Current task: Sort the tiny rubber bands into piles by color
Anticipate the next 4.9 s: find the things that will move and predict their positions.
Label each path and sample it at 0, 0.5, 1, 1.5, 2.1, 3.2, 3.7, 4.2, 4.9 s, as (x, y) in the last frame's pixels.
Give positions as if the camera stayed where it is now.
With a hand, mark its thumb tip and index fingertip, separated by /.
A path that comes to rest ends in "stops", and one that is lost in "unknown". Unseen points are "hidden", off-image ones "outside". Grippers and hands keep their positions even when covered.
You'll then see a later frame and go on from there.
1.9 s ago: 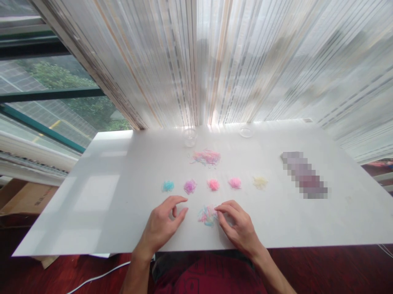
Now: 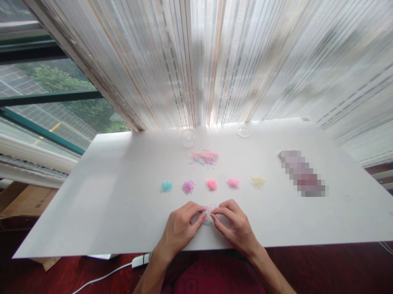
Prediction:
tiny blue rubber band: hidden hidden hidden (209, 215) (208, 216) (160, 187) hidden hidden hidden
left hand: (203, 214)/(206, 214) (206, 214)/(208, 217) (207, 216)/(208, 213) (206, 216)/(209, 214) (205, 218)/(207, 218) (157, 189)/(158, 188) (159, 193)/(160, 189) (207, 217)/(209, 208) (206, 211)/(209, 209)
right hand: (215, 214)/(211, 214) (214, 216)/(209, 206) (216, 214)/(211, 214) (215, 216)/(211, 216) (214, 216)/(211, 217) (215, 215)/(212, 218) (217, 213)/(213, 215) (223, 208)/(216, 205) (216, 208)/(212, 209)

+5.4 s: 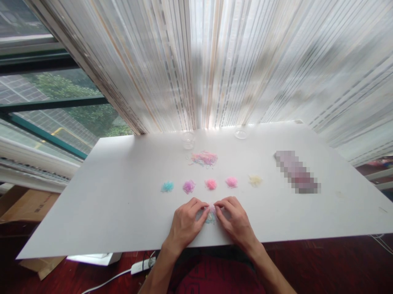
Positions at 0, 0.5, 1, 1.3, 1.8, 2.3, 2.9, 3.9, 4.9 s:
tiny purple rubber band: hidden hidden hidden hidden hidden (212, 207) (213, 208) (209, 207) (183, 192)
left hand: (207, 209)/(209, 208) (210, 211)/(214, 209) (206, 209)/(209, 207) (208, 209)/(210, 208) (208, 209)/(211, 208) (209, 209)/(211, 209) (210, 210)/(212, 211) (206, 209)/(208, 208) (181, 194)/(182, 194)

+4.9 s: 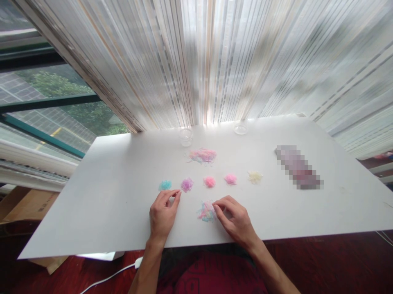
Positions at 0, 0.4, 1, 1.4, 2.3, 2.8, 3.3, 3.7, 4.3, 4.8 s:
left hand: (179, 193)/(180, 192) (180, 191)/(181, 191) (180, 194)/(181, 192) (177, 193)/(176, 189) (180, 189)/(179, 188) (178, 192)/(178, 186) (184, 198)/(185, 192) (198, 216)/(200, 213) (198, 216)/(202, 217) (201, 216)/(203, 217)
right hand: (216, 206)/(213, 210) (216, 206)/(213, 210) (215, 206)/(213, 210) (215, 206)/(213, 210) (215, 205)/(212, 210) (215, 205)/(212, 210) (217, 205)/(212, 207) (217, 208)/(211, 208) (208, 217)/(205, 214) (210, 215)/(206, 214)

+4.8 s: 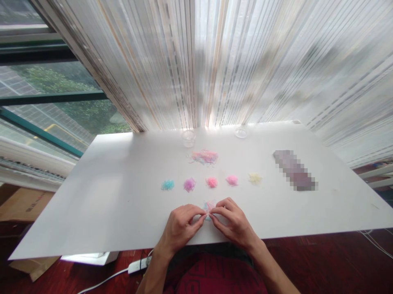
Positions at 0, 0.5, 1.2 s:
tiny pastel rubber band: (208, 214) (213, 210) (203, 207)
left hand: (204, 215)/(207, 216) (208, 212)/(212, 202) (201, 208)/(203, 209)
right hand: (213, 214)/(209, 214) (219, 213)/(214, 213) (222, 203)/(219, 204)

